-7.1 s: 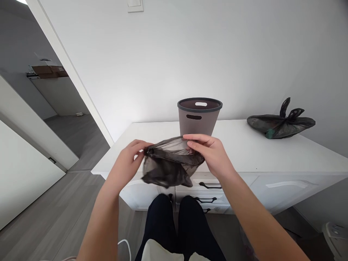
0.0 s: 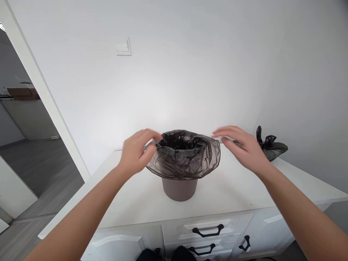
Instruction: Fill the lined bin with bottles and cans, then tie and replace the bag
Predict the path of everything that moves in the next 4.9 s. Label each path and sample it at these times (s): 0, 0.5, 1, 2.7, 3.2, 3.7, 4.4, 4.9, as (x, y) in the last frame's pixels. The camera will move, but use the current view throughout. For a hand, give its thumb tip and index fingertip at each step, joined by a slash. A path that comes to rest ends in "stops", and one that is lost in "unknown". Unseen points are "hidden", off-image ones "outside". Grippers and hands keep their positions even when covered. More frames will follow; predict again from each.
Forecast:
thin black bin liner: (182, 154) (180, 152) (179, 152) (203, 147) stops
black trash bag with tie handles: (271, 149) (271, 149) (271, 149) (252, 144) (267, 147) (296, 186) (151, 204) (153, 199)
right hand: (222, 142)/(211, 139) (193, 144)/(195, 149) (190, 141)/(204, 142) (253, 136)/(259, 130) (272, 139)/(269, 139) (299, 158)/(315, 167) (157, 179)/(158, 183) (162, 179)/(162, 172)

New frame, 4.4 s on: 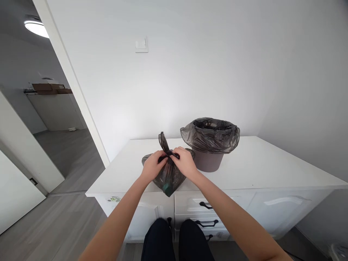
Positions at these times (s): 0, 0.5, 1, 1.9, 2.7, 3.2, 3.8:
left hand: (166, 159)/(169, 158) (162, 156)/(165, 156) (153, 155)/(156, 155) (148, 156)/(151, 155) (157, 152)/(162, 149) (161, 161)/(166, 156) (142, 153)/(144, 150)
right hand: (172, 156)/(173, 159) (175, 157)/(175, 152) (185, 161)/(183, 159) (188, 161)/(188, 164) (186, 160)/(185, 163) (181, 167)/(184, 165) (193, 155)/(192, 153)

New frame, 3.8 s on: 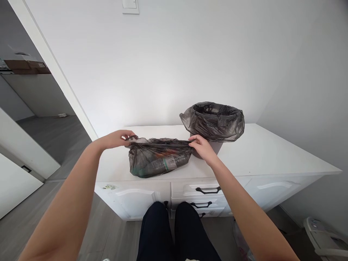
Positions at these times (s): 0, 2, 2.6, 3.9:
black trash bag with tie handles: (160, 157) (143, 152) stops
orange drink can: hidden (159, 146) (156, 149) (178, 154)
right hand: (190, 142)/(190, 140) (168, 149)/(166, 144) (164, 156)/(160, 146) (186, 158)/(181, 155)

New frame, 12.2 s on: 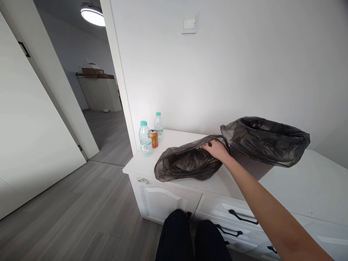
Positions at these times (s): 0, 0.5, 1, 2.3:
black trash bag with tie handles: (188, 161) (188, 161) (199, 160) (205, 169)
orange drink can: hidden hidden (215, 146) (136, 158)

